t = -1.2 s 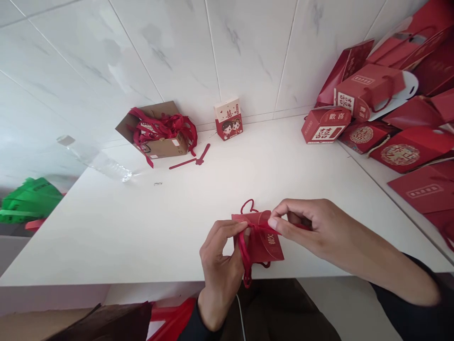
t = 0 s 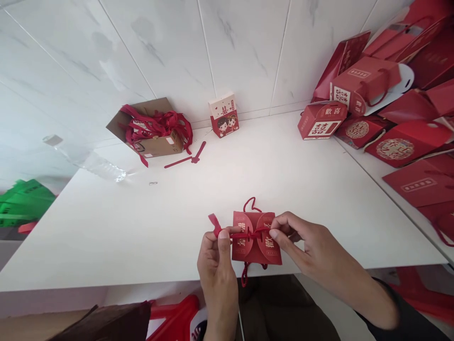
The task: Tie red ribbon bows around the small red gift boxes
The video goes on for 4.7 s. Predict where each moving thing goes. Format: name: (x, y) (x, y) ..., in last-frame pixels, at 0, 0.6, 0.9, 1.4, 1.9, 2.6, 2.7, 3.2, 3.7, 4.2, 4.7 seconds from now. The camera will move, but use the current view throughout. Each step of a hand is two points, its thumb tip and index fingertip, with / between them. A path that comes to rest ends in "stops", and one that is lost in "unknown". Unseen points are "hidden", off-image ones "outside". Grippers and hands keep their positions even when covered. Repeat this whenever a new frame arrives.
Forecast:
small red gift box with cord handles: (256, 238) (260, 237) (259, 240) (259, 239) (258, 240) (257, 240) (257, 239) (256, 239) (259, 239) (262, 247) (249, 246)
red satin ribbon: (253, 234) (257, 233) (256, 236) (257, 233) (244, 227) (248, 223) (248, 228) (251, 235) (255, 234) (247, 217) (244, 229)
left hand: (225, 228)/(232, 234) (231, 233)/(238, 234) (226, 231)/(236, 237) (230, 231)/(246, 228) (237, 224)/(241, 218) (240, 227)/(248, 227) (226, 221)/(234, 223) (210, 219)/(212, 225) (228, 223)/(234, 225) (250, 222)/(244, 228) (244, 246)/(239, 233)
right hand: (271, 227)/(274, 237) (281, 222)/(278, 220) (276, 222)/(275, 219) (280, 220)/(281, 214) (263, 227)/(257, 215) (270, 241)/(254, 230) (273, 239)/(258, 229) (271, 236)/(259, 230) (271, 233)/(264, 223) (258, 254)/(253, 245) (267, 234)/(266, 218)

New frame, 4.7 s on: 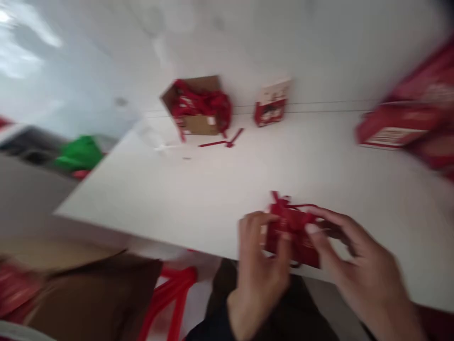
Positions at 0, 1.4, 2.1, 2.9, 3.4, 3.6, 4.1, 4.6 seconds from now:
small red gift box with cord handles: (292, 237) (305, 235) (307, 235) (316, 237) (318, 238) (324, 240) (319, 239) (315, 240)
red satin ribbon: (289, 219) (305, 226) (309, 228) (310, 231) (303, 215) (303, 216) (317, 216) (315, 215)
left hand: (287, 235)/(285, 221) (292, 228)/(286, 215) (290, 226)/(285, 214) (276, 215)/(261, 203) (300, 218)/(300, 200) (306, 224)/(307, 198) (300, 229)/(315, 201) (309, 230)/(318, 233)
right hand: (318, 231)/(316, 215) (318, 235)/(315, 238) (323, 220)/(320, 234) (349, 238)/(337, 231) (316, 234)/(310, 233) (307, 233)/(306, 230) (321, 226)/(317, 235) (330, 223)/(324, 229)

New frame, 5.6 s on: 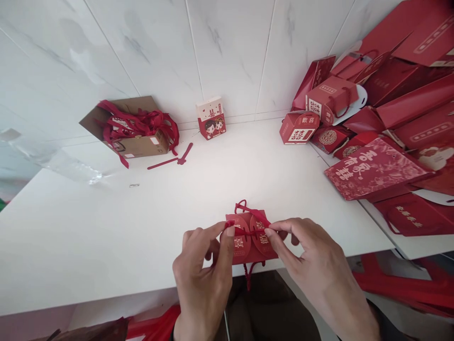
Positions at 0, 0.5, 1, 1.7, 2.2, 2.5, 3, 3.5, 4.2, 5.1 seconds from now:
red satin ribbon: (250, 233) (251, 235) (243, 221) (248, 226) (245, 231) (249, 232) (247, 227) (246, 225) (238, 232) (247, 225)
left hand: (229, 230)/(231, 228) (222, 227)/(228, 219) (239, 220)/(239, 239) (248, 232)/(255, 233) (222, 210)/(222, 211) (251, 242)/(260, 222) (246, 225)/(252, 224) (247, 228)/(248, 220) (229, 211)/(229, 222) (241, 227)/(246, 222)
right hand: (271, 229)/(272, 232) (270, 231)/(281, 245) (245, 233)/(241, 239) (252, 228)/(252, 238) (250, 243)/(259, 252) (251, 233)/(260, 243) (260, 232)/(253, 229) (252, 219)/(250, 226) (244, 239)/(251, 247) (253, 224)/(253, 232)

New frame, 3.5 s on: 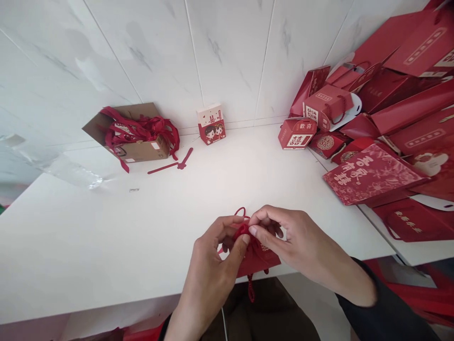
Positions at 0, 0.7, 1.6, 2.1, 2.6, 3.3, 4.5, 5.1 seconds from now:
small red gift box with cord handles: (253, 250) (249, 249) (255, 249) (256, 248) (255, 245) (245, 228) (258, 242) (258, 240)
red satin ribbon: (245, 231) (237, 238) (246, 230) (252, 231) (251, 228) (252, 222) (252, 226) (255, 225)
left hand: (247, 233)/(247, 226) (229, 217)/(228, 228) (240, 233)/(245, 228) (247, 230)/(250, 228) (249, 226)/(249, 230) (248, 219)/(248, 221) (260, 226)/(263, 244) (253, 217)/(254, 242)
right hand: (251, 225)/(249, 232) (243, 245)/(250, 253) (252, 230)/(253, 238) (261, 231)/(251, 225) (270, 233)/(256, 238) (265, 228)/(262, 227) (263, 225)/(253, 223) (269, 227)/(265, 229)

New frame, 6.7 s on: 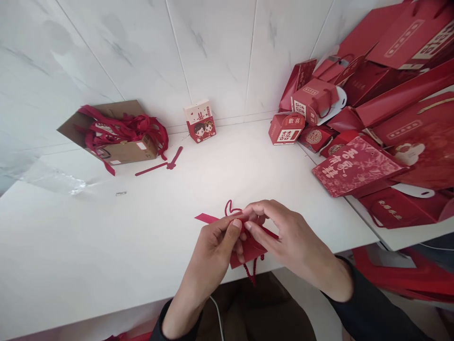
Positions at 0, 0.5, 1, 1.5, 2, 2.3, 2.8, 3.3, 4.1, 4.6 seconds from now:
red satin ribbon: (243, 224) (241, 224) (242, 229) (240, 229) (242, 230) (237, 234) (242, 231) (241, 230) (240, 231) (243, 228)
left hand: (244, 218)/(251, 235) (241, 213)/(252, 221) (250, 230)/(244, 221) (241, 234)/(243, 214) (232, 232)/(246, 224) (233, 234)/(230, 227) (231, 244)/(233, 249) (225, 250)/(230, 254) (227, 254)/(226, 256) (235, 256)/(234, 253)
right hand: (251, 221)/(244, 219) (251, 227)/(250, 230) (256, 230)/(243, 218) (249, 227)/(242, 230) (245, 227)/(247, 238) (243, 228)/(243, 234) (249, 212)/(253, 221) (248, 214)/(246, 212) (246, 212)/(253, 218) (254, 209)/(256, 211)

